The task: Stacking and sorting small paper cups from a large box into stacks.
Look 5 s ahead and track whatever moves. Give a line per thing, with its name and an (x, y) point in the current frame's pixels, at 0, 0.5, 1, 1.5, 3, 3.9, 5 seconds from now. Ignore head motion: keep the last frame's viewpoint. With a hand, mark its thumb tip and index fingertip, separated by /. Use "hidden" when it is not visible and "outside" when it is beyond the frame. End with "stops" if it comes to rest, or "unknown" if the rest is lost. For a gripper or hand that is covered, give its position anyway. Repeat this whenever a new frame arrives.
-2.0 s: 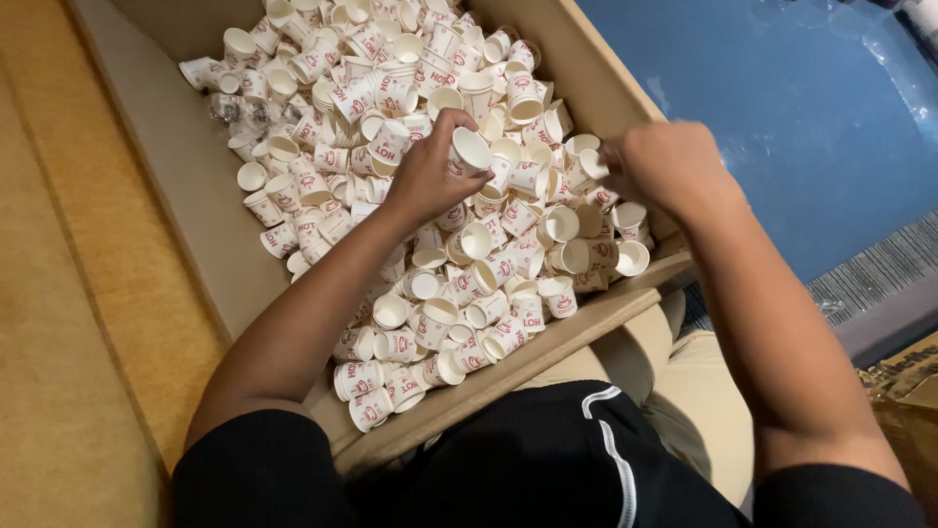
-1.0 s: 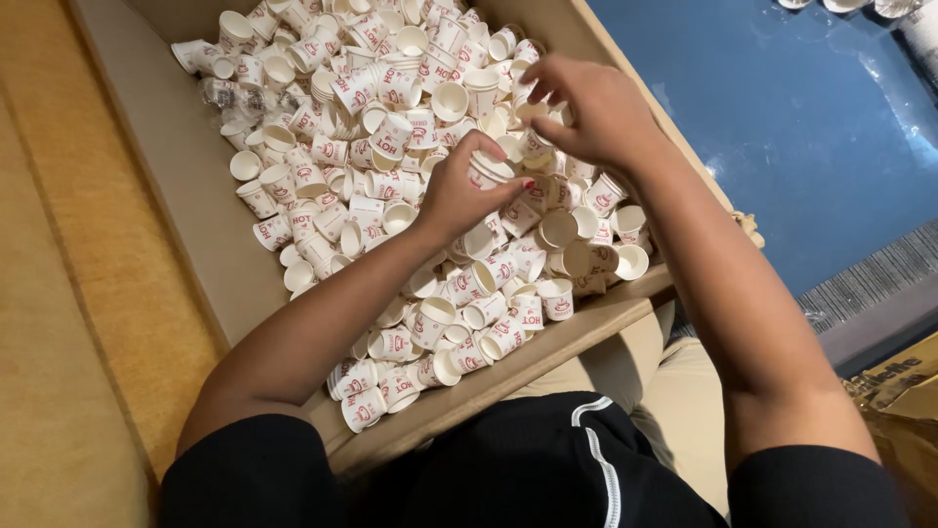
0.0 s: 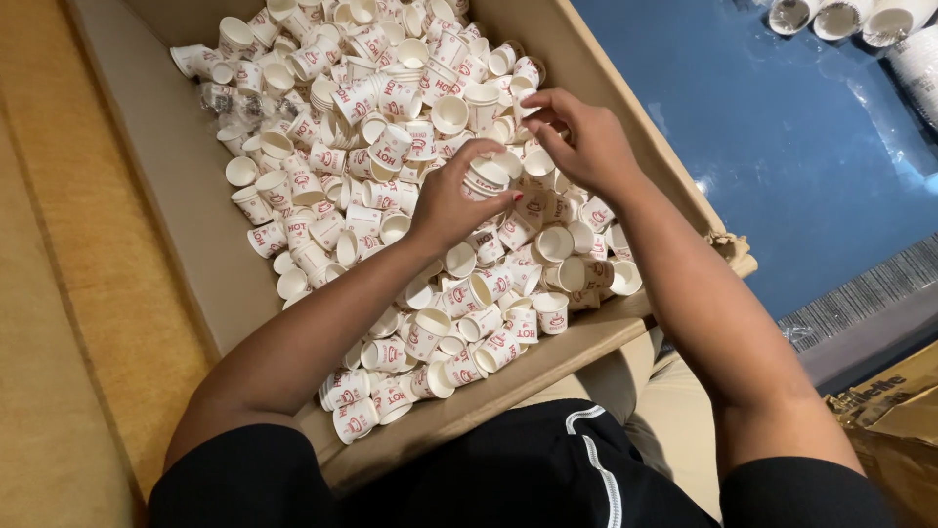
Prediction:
stack of white paper cups: (485, 179) (475, 173) (473, 187) (480, 188) (488, 189) (480, 191) (441, 200)
white paper cup with red print: hidden hidden (531, 144) (495, 160) hidden hidden hidden
white paper cup with red print: hidden hidden hidden hidden hidden (543, 168) (494, 144)
left hand: (517, 199)/(500, 151) (510, 185)/(476, 125) (503, 192)/(473, 184) (507, 191)/(479, 132) (516, 205)/(496, 165) (506, 205)/(490, 169) (480, 209)/(426, 139)
right hand: (521, 144)/(510, 118) (531, 127)/(538, 119) (518, 150)/(523, 150) (503, 159)/(494, 138) (526, 156)/(550, 95) (546, 215)/(544, 171) (520, 150)/(516, 153)

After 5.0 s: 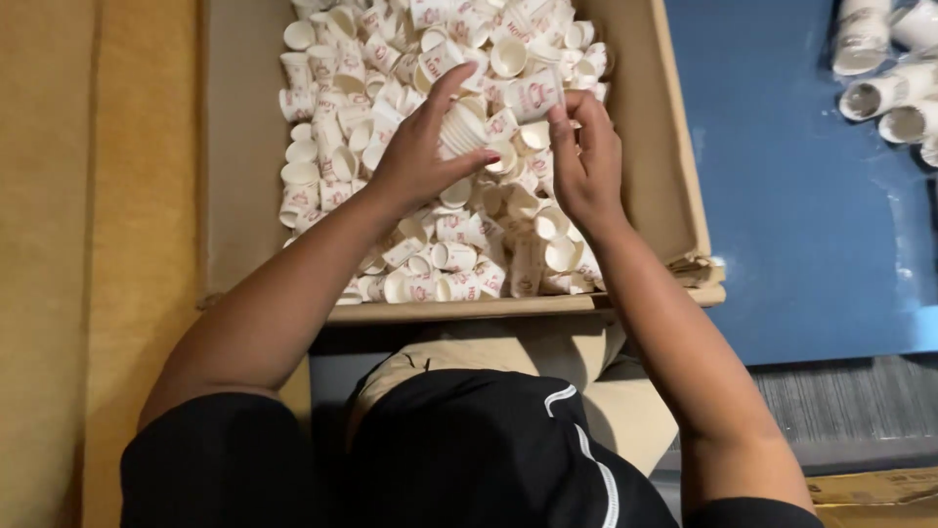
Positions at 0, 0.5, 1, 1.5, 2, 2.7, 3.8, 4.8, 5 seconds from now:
stack of white paper cups: (462, 132) (477, 144) (475, 190) (468, 166) (473, 177) (491, 184) (485, 187) (484, 178) (482, 187)
white paper cup with red print: hidden (533, 193) (503, 182) hidden hidden hidden hidden hidden hidden
white paper cup with red print: hidden hidden hidden (534, 230) (500, 158) hidden hidden hidden hidden
white paper cup with red print: hidden hidden hidden hidden hidden hidden hidden (507, 140) (501, 160)
left hand: (496, 157)/(471, 65) (511, 161)/(497, 139) (509, 221)/(509, 119) (502, 183)/(480, 158) (505, 198)/(490, 106) (515, 203)/(510, 162) (507, 203)/(505, 167) (507, 190)/(502, 115) (503, 206)/(498, 124)
right hand: (555, 111)/(551, 114) (538, 211)/(533, 179) (506, 169)/(503, 146) (543, 258)/(519, 227) (507, 144)/(493, 140) (532, 227)/(522, 184) (580, 237)/(581, 220) (526, 141)/(530, 116) (510, 159)/(498, 140)

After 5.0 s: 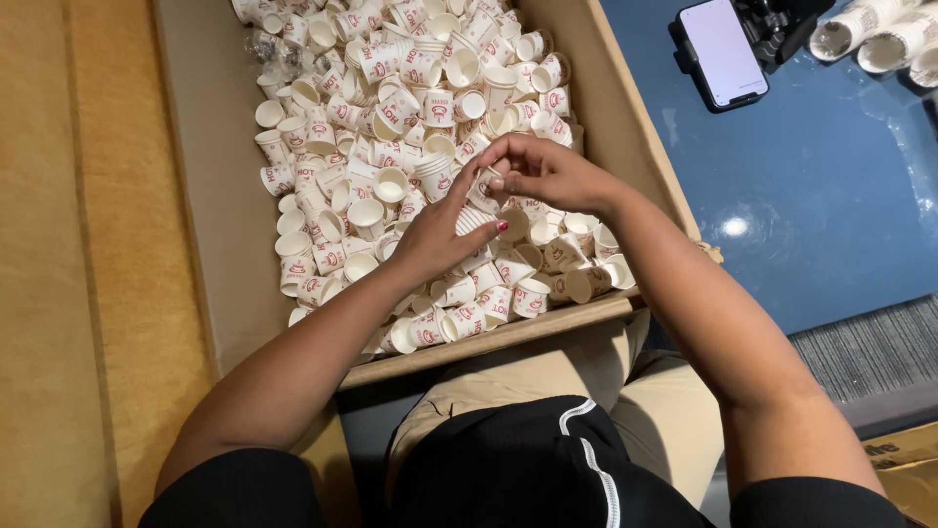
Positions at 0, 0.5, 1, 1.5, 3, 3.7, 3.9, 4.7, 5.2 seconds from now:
stack of white paper cups: (473, 219) (467, 206) (473, 200) (474, 206) (469, 211) (482, 236) (478, 222) (483, 253) (476, 222)
left hand: (497, 232)/(474, 157) (488, 216)/(475, 157) (493, 208)/(483, 178) (495, 216)/(491, 173) (487, 218)/(484, 182) (495, 257)/(505, 200) (493, 243)/(497, 199) (509, 283)/(523, 197) (497, 239)/(493, 201)
right hand: (493, 187)/(477, 171) (490, 178)/(471, 176) (538, 178)/(524, 156) (533, 180)/(523, 145) (557, 198)/(527, 185) (500, 243)/(455, 159) (486, 194)/(473, 128) (504, 238)/(494, 201) (491, 205)/(481, 153)

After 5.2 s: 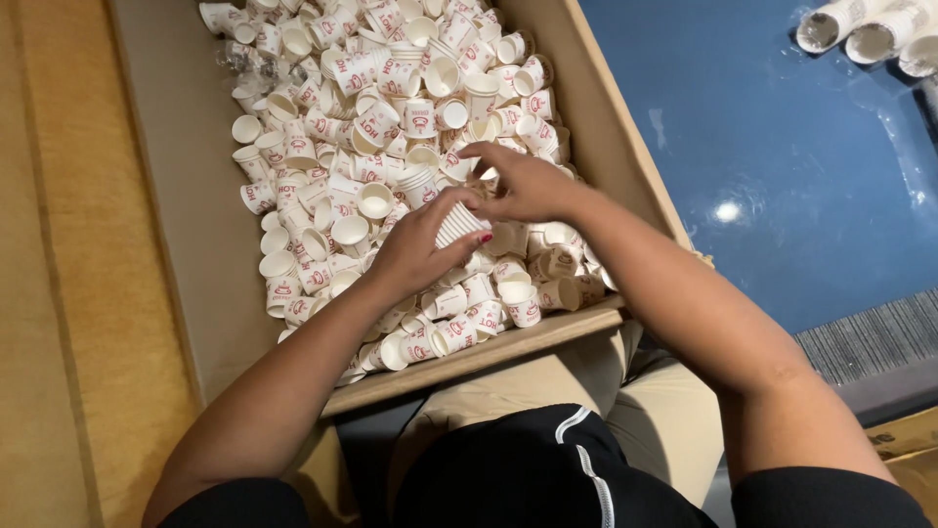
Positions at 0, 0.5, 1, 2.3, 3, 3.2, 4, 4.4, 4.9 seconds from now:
stack of white paper cups: (460, 227) (465, 222) (453, 214) (468, 218) (485, 233) (470, 227) (474, 232) (467, 229) (478, 237)
white paper cup with red print: hidden hidden hidden hidden hidden (511, 176) (489, 206) hidden hidden
left hand: (483, 244)/(477, 205) (490, 235)/(484, 184) (471, 204)/(472, 162) (498, 231)/(483, 172) (504, 247)/(499, 185) (491, 237)/(485, 177) (492, 252)/(488, 175) (479, 244)/(474, 185) (490, 261)/(474, 170)
right hand: (476, 208)/(465, 155) (539, 159)/(524, 121) (510, 169)/(531, 143) (506, 160)/(523, 145) (519, 224)/(515, 215) (517, 169)/(512, 155) (488, 211)/(474, 192) (525, 254)/(513, 251) (492, 207)/(492, 194)

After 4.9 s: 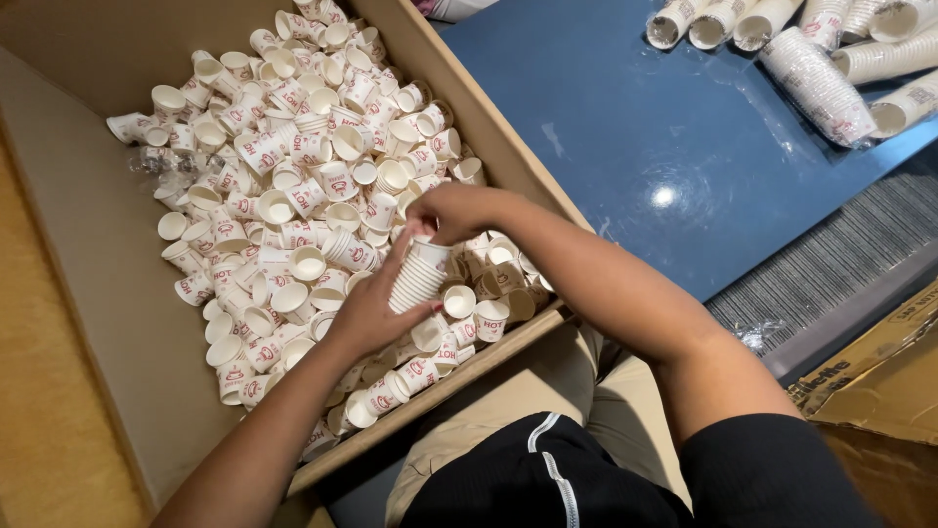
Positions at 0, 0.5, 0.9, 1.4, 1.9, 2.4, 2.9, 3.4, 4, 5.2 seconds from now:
stack of white paper cups: (416, 282) (415, 278) (417, 276) (405, 270) (409, 287) (411, 272) (401, 272) (392, 276) (413, 269) (424, 275)
white paper cup with red print: hidden hidden (464, 227) (427, 215) hidden hidden hidden hidden hidden hidden
left hand: (433, 301)/(396, 221) (431, 300)/(417, 240) (437, 294)/(421, 230) (422, 284)/(396, 219) (429, 301)/(405, 247) (426, 283)/(406, 227) (417, 277)/(382, 216) (410, 271)/(384, 221) (430, 283)/(409, 221) (437, 296)/(417, 236)
right hand: (426, 250)/(424, 238) (450, 270)/(443, 240) (464, 235)/(463, 230) (444, 236)/(414, 194) (420, 272)/(350, 227) (485, 305)/(462, 287) (422, 242)/(396, 205) (425, 255)/(404, 254) (468, 232)/(434, 217) (411, 186)/(384, 174)

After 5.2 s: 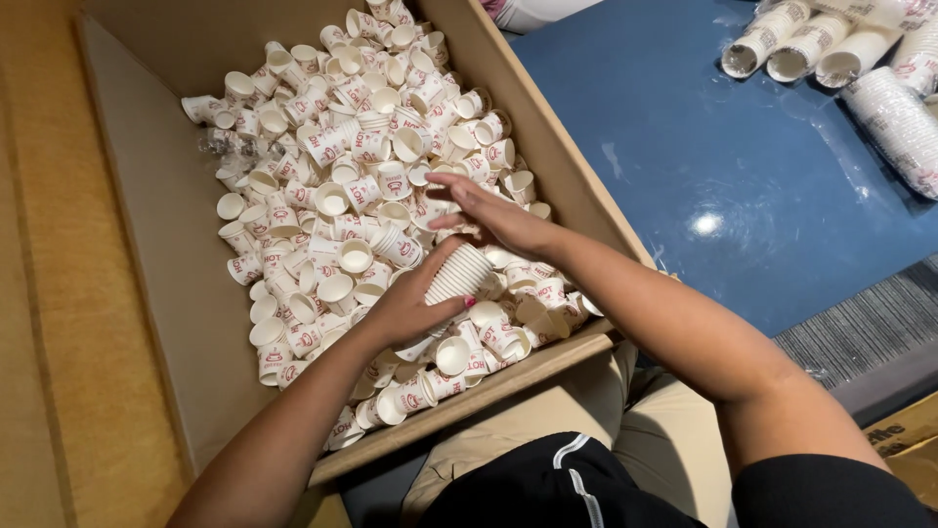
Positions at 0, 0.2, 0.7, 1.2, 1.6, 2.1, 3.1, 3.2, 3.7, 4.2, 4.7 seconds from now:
stack of white paper cups: (456, 280) (468, 278) (463, 271) (470, 290) (438, 269) (441, 275) (450, 286) (451, 294) (443, 300) (692, 145) (740, 114)
white paper cup with red print: hidden hidden hidden hidden hidden (497, 218) (477, 230) hidden hidden hidden hidden
left hand: (467, 303)/(453, 240) (477, 308)/(478, 235) (473, 297)/(469, 224) (478, 318)/(479, 236) (462, 278)/(439, 206) (443, 252)/(442, 204) (457, 265)/(443, 207) (466, 274)/(457, 215) (455, 266)/(459, 225) (456, 270)/(497, 255) (465, 285)/(497, 280)
right hand: (454, 193)/(428, 176) (487, 253)/(470, 240) (529, 223)/(520, 215) (481, 271)/(467, 254) (509, 286)/(498, 267) (519, 234)/(493, 198) (473, 206)/(470, 199) (462, 222)/(452, 211) (458, 353)/(444, 238) (658, 163)/(670, 119) (681, 149)/(739, 132)

